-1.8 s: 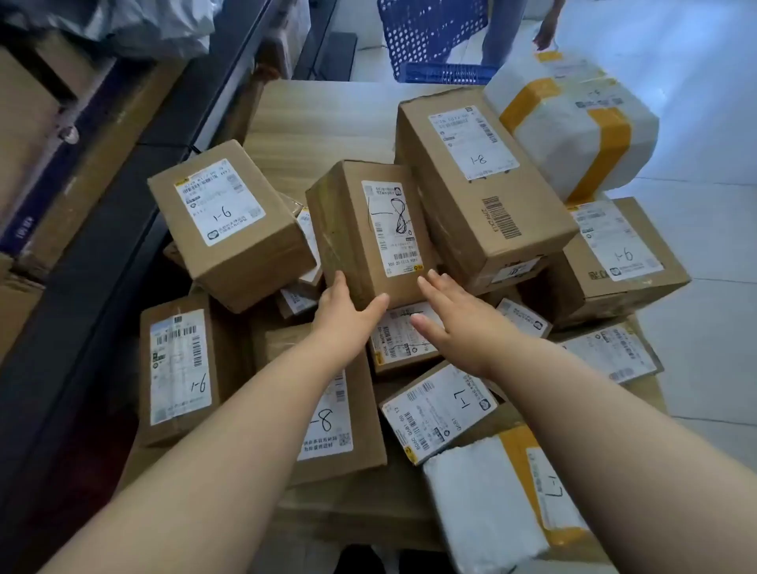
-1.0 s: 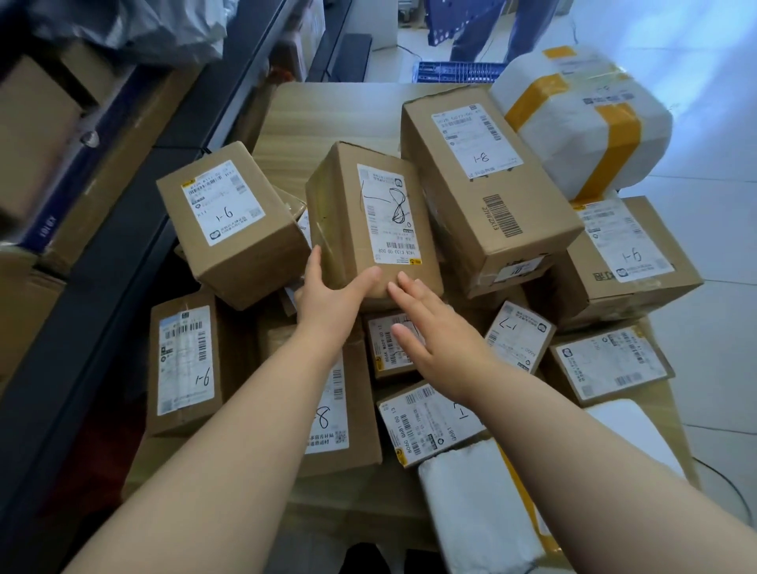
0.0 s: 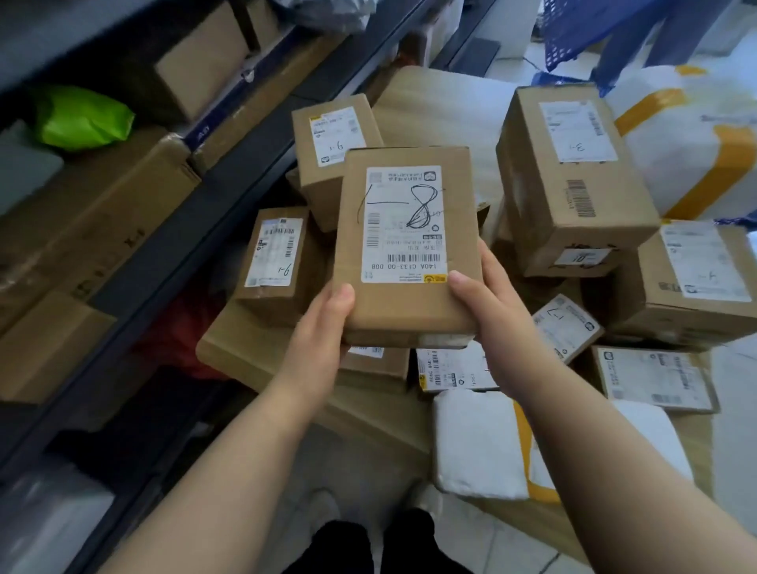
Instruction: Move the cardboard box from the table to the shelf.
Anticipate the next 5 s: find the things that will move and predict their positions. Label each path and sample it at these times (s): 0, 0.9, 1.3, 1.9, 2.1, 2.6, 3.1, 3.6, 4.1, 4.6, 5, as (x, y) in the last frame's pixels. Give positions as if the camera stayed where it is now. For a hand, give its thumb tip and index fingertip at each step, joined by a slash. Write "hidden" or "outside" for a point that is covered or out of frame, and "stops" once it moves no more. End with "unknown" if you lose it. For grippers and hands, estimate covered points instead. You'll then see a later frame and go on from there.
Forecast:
cardboard box with scribbled 1-8 label: (406, 243) outside hidden hidden hidden hidden hidden hidden hidden hidden hidden
left hand: (352, 284)/(374, 275) outside unknown
right hand: (443, 275)/(461, 230) outside outside unknown

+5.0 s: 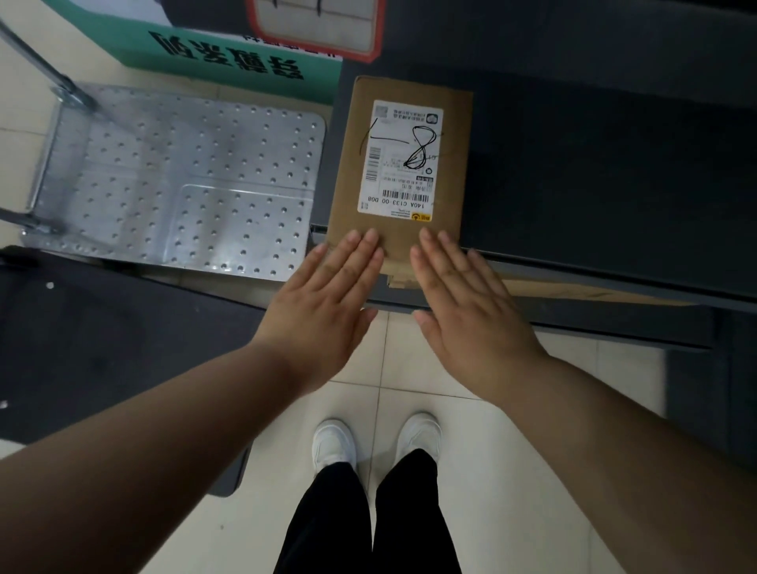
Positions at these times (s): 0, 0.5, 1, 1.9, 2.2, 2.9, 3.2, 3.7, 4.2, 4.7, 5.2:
cardboard box with scribbled 1-8 label: (400, 172) (404, 130) (411, 151) stops
left hand: (372, 306)/(370, 251) (390, 223)/(387, 160) (404, 297)/(436, 189) unknown
right hand: (418, 309)/(421, 250) (419, 224)/(431, 156) (482, 304)/(509, 200) unknown

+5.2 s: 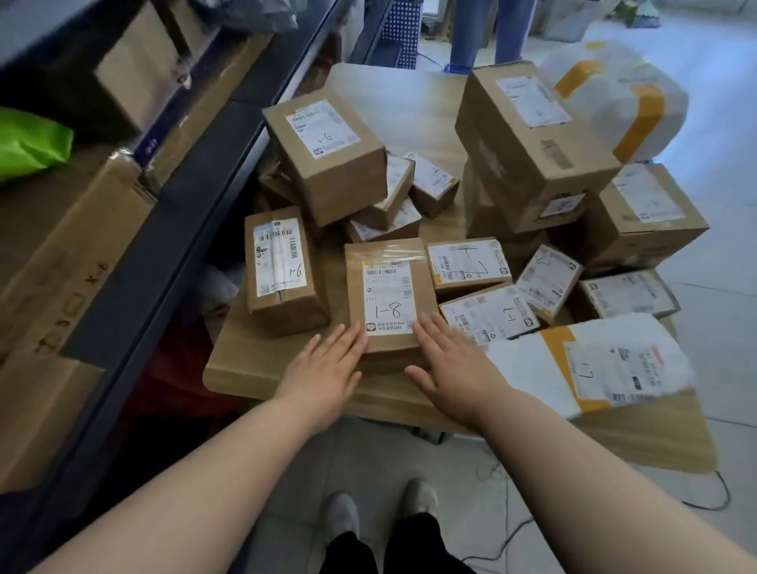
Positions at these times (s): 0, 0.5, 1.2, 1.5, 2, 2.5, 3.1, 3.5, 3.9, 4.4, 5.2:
taped cardboard box marked 1-8: (392, 302) (392, 302) (392, 302) (385, 347) (316, 376) outside hidden hidden hidden hidden hidden
left hand: (363, 363)/(367, 321) (352, 402)/(355, 359) (353, 369)/(335, 345) (352, 380)/(348, 351) (277, 466)/(263, 416) unknown
right hand: (404, 361)/(413, 312) (402, 422)/(400, 370) (423, 394)/(455, 370) (403, 396)/(431, 367) (374, 429)/(388, 370) outside unknown

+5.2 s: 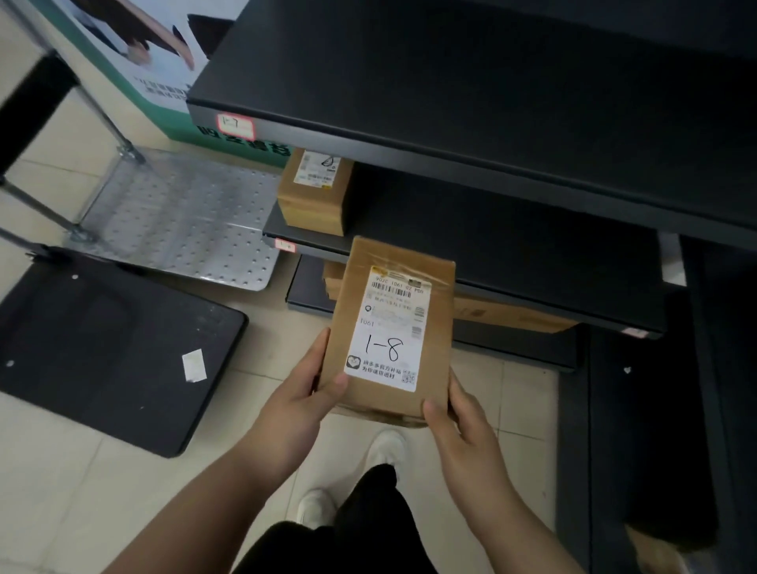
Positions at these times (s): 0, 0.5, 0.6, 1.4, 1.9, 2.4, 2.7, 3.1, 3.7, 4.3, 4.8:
taped cardboard box marked 1-8: (390, 331) (395, 255) (392, 248) (388, 214) (391, 216) (395, 207) (391, 206) (391, 206) hidden hidden hidden
left hand: (352, 377)/(352, 329) (365, 281)/(367, 254) (363, 275)/(365, 249) (370, 279)/(371, 251) (376, 277)/(374, 257) (387, 246)/(388, 215) (365, 267)/(366, 239) (334, 262)/(342, 237) unknown
right hand: (427, 400)/(432, 355) (417, 299)/(419, 275) (414, 291)/(416, 270) (390, 275)/(409, 249) (390, 270)/(406, 249) (398, 249)/(413, 222) (386, 264)/(403, 239) (381, 290)/(412, 275) unknown

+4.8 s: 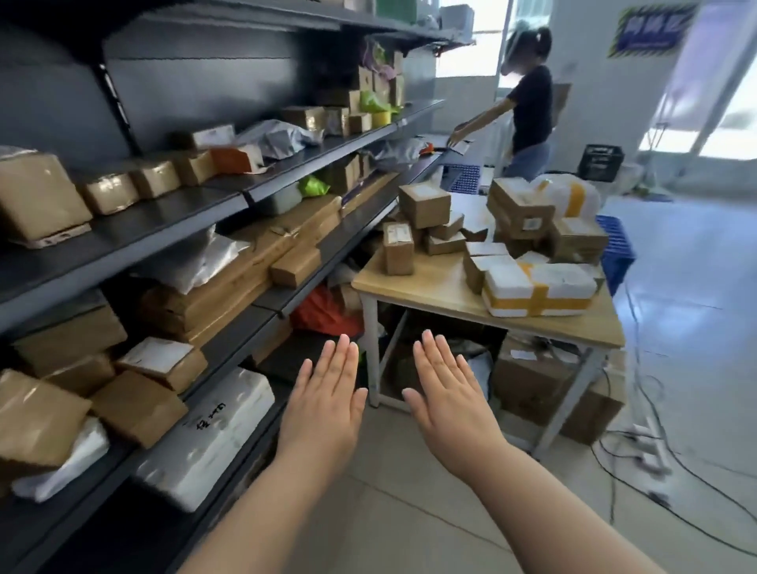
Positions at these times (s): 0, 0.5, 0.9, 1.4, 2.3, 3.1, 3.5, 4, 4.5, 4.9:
left hand: (362, 389)/(351, 340) (428, 329)/(422, 318) (460, 277)/(452, 269) (469, 236)/(463, 221) (501, 218)/(500, 217) (518, 244)/(512, 230) (485, 233)/(476, 221) (440, 207)/(432, 195) (415, 198)/(404, 199) (421, 186)/(415, 186)
right hand: (413, 389)/(424, 334) (461, 341)/(489, 314) (500, 275)/(516, 258) (496, 243)/(506, 224) (531, 219)/(548, 218) (571, 243)/(579, 235) (542, 226)/(546, 217) (472, 206)/(474, 197) (438, 194)/(448, 186) (442, 187)/(452, 182)

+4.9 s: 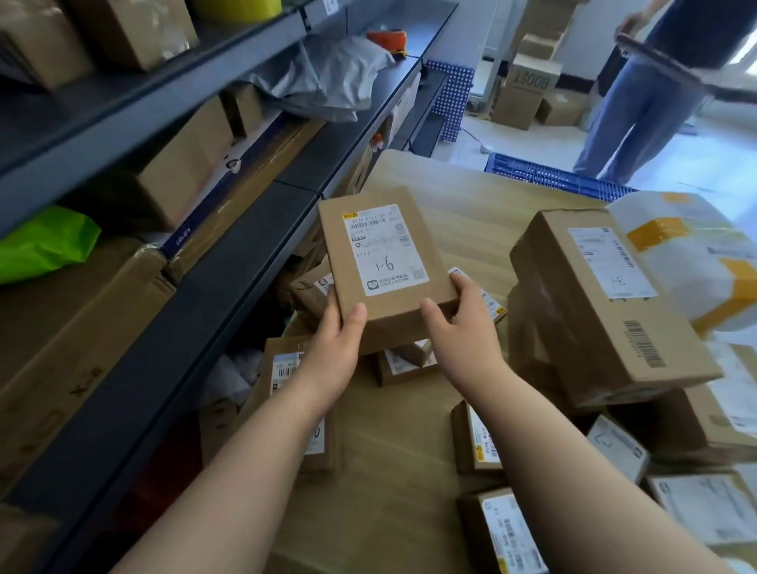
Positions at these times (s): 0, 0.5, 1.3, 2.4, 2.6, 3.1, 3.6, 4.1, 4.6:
cardboard box marked 1-6: (386, 266) (410, 369) hidden hidden hidden hidden hidden hidden hidden
left hand: (360, 298)/(345, 271) (432, 565)/(322, 441) unknown
right hand: (424, 297)/(450, 266) (518, 474)/(544, 426) unknown

